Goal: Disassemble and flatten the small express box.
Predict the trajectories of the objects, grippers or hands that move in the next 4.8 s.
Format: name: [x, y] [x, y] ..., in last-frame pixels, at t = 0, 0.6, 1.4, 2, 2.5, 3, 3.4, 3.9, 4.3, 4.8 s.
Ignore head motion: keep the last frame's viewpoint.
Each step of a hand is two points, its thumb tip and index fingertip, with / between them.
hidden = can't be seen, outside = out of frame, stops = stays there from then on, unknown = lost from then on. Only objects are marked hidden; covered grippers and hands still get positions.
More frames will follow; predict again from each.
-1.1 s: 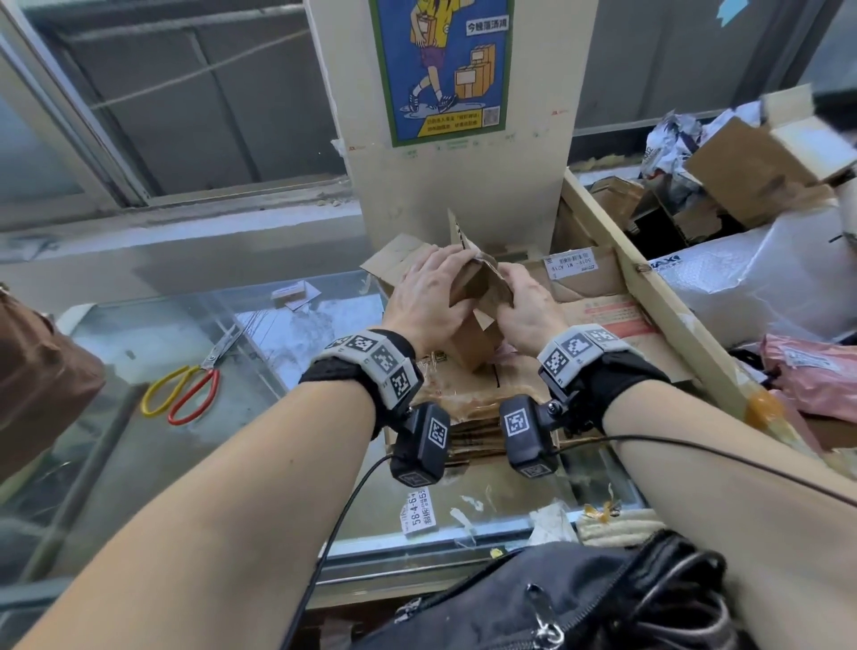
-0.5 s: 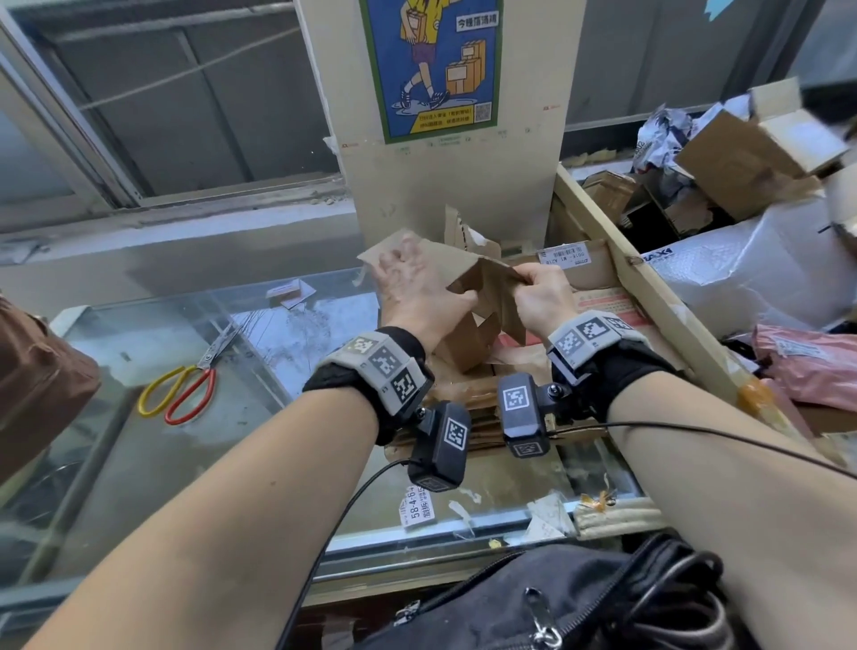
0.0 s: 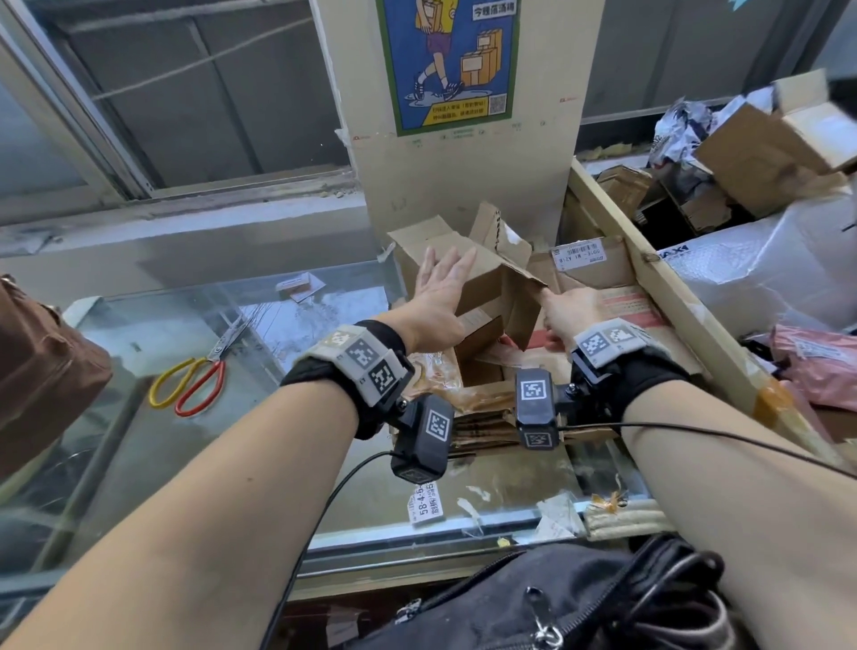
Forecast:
small brown cardboard box: [471, 284] [473, 285] [491, 268] [520, 305] [518, 300] [488, 290] [484, 289] [489, 305] [492, 290] [446, 174]
stack of flattened cardboard: [516, 365] [516, 365] [516, 365] [516, 365] [516, 365] [516, 365] [516, 365] [498, 359] [486, 352] [453, 262]
left hand: [441, 324]/[471, 249] [445, 314]/[469, 244] [488, 323]/[496, 240] [531, 358]/[538, 320] [487, 296]/[469, 279] [447, 334]/[424, 326] [422, 349]/[396, 355] [423, 350]/[401, 366] [425, 328]/[426, 341] [383, 264]/[391, 267]
right hand: [530, 286]/[538, 318] [486, 345]/[455, 336] [508, 278]/[513, 292] [583, 327]/[600, 343] [587, 307]/[594, 300] [564, 282]/[574, 279] [501, 340]/[502, 295] [499, 375]/[513, 327] [517, 341]/[524, 319] [530, 253]/[529, 220]

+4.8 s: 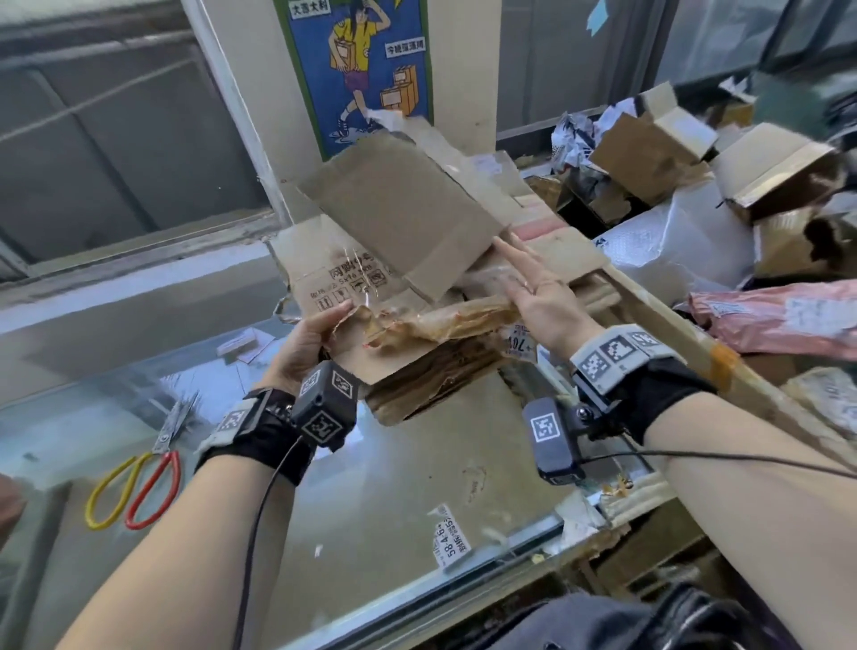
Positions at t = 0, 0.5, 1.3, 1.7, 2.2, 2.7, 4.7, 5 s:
small brown cardboard box: [406, 208] [486, 159] outside outside outside outside outside [834, 596]
stack of flattened cardboard: [442, 295] [555, 256] outside outside outside outside outside outside
left hand: [356, 307]/[365, 308] [482, 269]/[516, 279] outside outside outside outside outside [793, 635]/[797, 593]
right hand: [502, 272]/[492, 240] [641, 220]/[604, 255] outside outside outside outside outside outside

